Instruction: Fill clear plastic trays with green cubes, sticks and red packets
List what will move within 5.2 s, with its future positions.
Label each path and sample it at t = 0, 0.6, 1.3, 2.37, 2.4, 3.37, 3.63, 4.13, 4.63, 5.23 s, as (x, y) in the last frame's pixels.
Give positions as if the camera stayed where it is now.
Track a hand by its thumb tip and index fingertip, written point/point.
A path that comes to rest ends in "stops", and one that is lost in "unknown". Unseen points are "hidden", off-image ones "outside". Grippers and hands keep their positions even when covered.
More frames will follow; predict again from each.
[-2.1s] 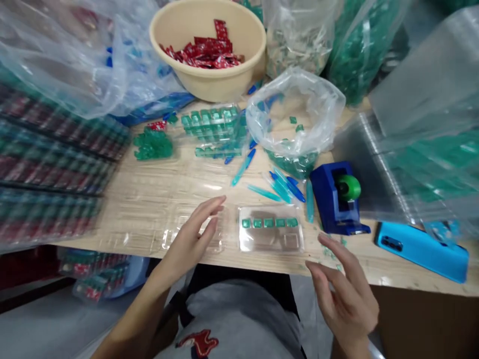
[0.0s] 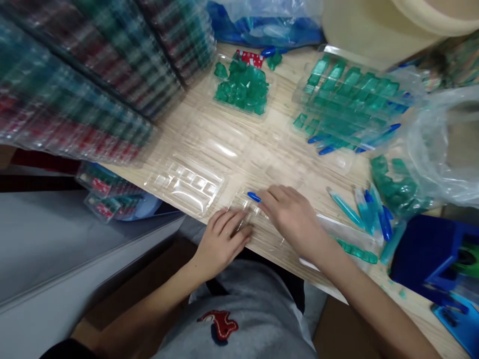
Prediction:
blue and teal stick: (258, 199) (265, 215) stops
blue and teal stick: hidden hidden (384, 176) (298, 161) (290, 159) (290, 168) stops
blue and teal stick: hidden hidden (385, 135) (385, 135) (385, 135) (379, 150) (464, 196) (216, 135) (230, 122) (224, 118)
blue and teal stick: hidden hidden hidden hidden hidden hidden hidden hidden (404, 104) (441, 147)
left hand: (247, 233)/(251, 227) (255, 221)/(268, 216) (283, 154)/(293, 133) (259, 166)/(267, 169) (258, 172)/(265, 175) (254, 190)/(262, 187) (244, 185)/(257, 181) (202, 134)/(214, 129) (209, 116)/(223, 114) (207, 119)/(213, 107)
right hand: (259, 202)/(259, 202) (378, 171)/(367, 154) (394, 190)/(383, 181) (306, 163)/(294, 152) (297, 163)/(286, 154) (369, 167)/(357, 168) (429, 193)/(435, 179) (360, 168)/(366, 147) (377, 135)/(372, 117) (451, 154)/(436, 143)

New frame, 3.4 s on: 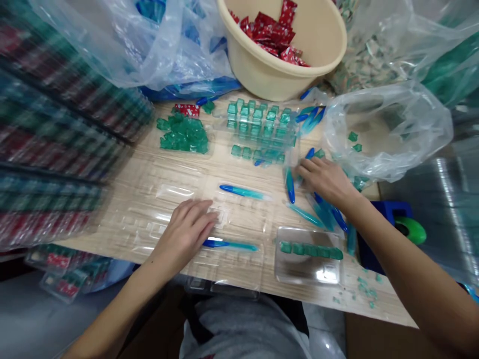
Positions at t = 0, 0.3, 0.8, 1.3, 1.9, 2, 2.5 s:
blue and teal stick: (308, 158) (347, 190) (160, 183) (180, 164) (173, 162) stops
blue and teal stick: hidden hidden hidden (314, 119) (335, 151) (319, 184) (153, 228)
left hand: (211, 222)/(219, 217) (193, 223)/(205, 216) (145, 186)/(157, 179) (157, 164)/(172, 158) (147, 173)/(153, 159) (159, 204)/(170, 188) (133, 238)/(147, 223)
right hand: (306, 173)/(300, 175) (329, 193)/(328, 181) (280, 184)/(281, 165) (306, 145)/(299, 131) (341, 156)/(332, 148) (359, 190)/(366, 182) (251, 255)/(245, 250)

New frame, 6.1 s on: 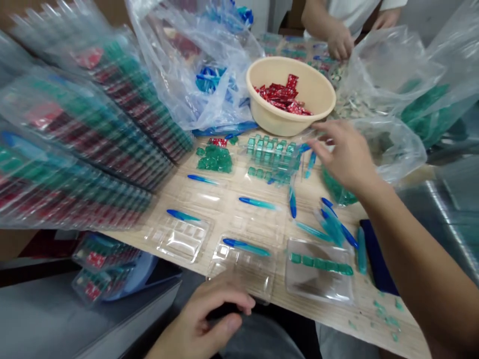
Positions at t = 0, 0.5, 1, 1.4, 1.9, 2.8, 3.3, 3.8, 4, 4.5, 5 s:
bunch of red packets: hidden hidden (288, 108) (296, 87) (319, 182) (287, 310) (378, 324) hidden outside (300, 311) (295, 297)
red packet: hidden hidden hidden hidden hidden (241, 245) (265, 231) stops
red packet: hidden hidden hidden hidden hidden hidden hidden hidden hidden (229, 247) (250, 281)
left hand: (236, 315)/(250, 299) (243, 180)/(253, 173) (305, 108)/(297, 109) (300, 68)/(289, 82) (321, 166)/(314, 164) (241, 240)/(242, 241) (252, 225)/(254, 216) unknown
right hand: (318, 139)/(322, 124) (439, 180)/(424, 168) (387, 308)/(377, 288) (378, 295)/(369, 277) (356, 233)/(338, 195) (287, 306)/(282, 278) (390, 322)/(393, 298) unknown

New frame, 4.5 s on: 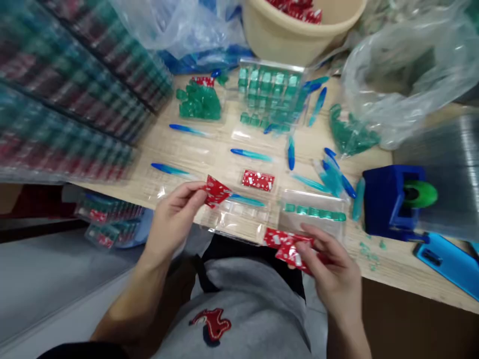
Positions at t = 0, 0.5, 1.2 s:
bunch of red packets: (290, 247) (286, 236) (299, 200)
red packet: (217, 190) (242, 225) (233, 218)
left hand: (213, 196)/(219, 192) (234, 218)/(242, 215) (186, 142)/(188, 140)
right hand: (299, 241)/(302, 225) (293, 229)/(298, 218) (287, 204)/(284, 192)

